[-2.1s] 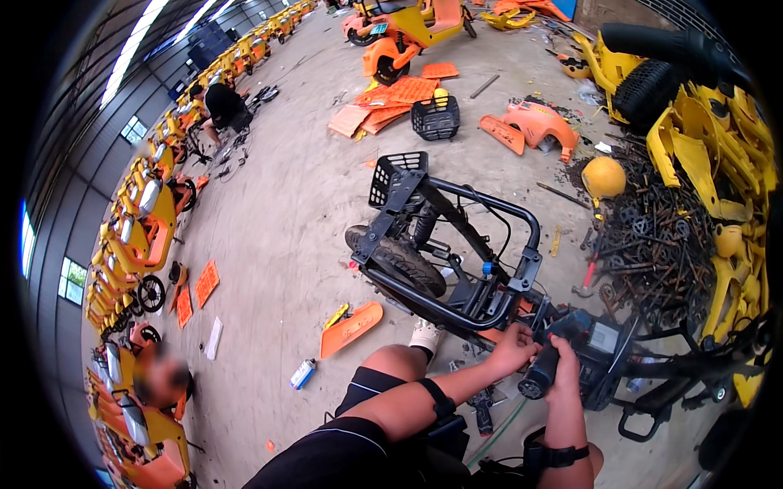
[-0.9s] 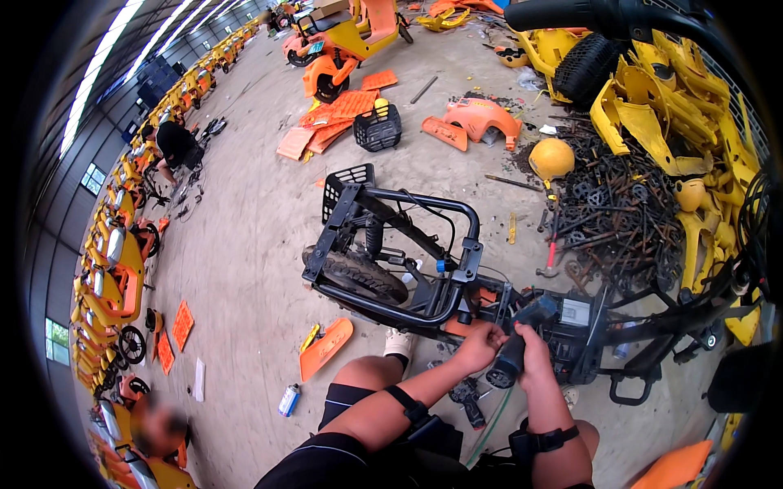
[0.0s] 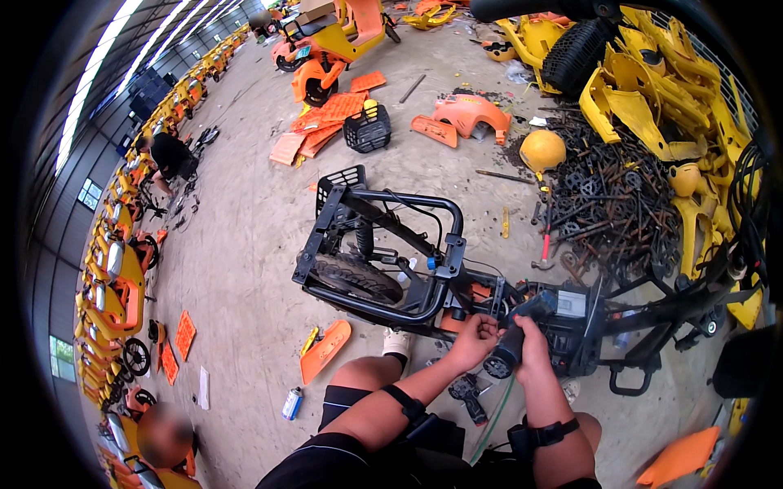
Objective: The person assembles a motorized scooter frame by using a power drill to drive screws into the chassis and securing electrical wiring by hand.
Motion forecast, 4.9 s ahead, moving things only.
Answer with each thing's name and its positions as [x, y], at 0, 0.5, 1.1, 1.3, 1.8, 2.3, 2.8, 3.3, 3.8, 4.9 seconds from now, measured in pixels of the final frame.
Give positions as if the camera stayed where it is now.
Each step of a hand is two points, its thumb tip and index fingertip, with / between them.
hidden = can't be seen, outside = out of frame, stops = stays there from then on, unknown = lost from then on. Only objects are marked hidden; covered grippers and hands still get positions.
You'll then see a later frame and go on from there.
black and teal cordless drill: [515, 335] [512, 335] [509, 332] [509, 333] [503, 334] [504, 335] [499, 336] [506, 336] [509, 335] [498, 333]
right hand: [518, 318]/[511, 320] [515, 318]/[509, 320] [512, 315]/[505, 318] [511, 315]/[504, 318] [505, 318]/[501, 319] [507, 318]/[501, 319] [502, 320]/[498, 321] [509, 320]/[504, 321] [513, 320]/[507, 322] [499, 319]/[496, 317]

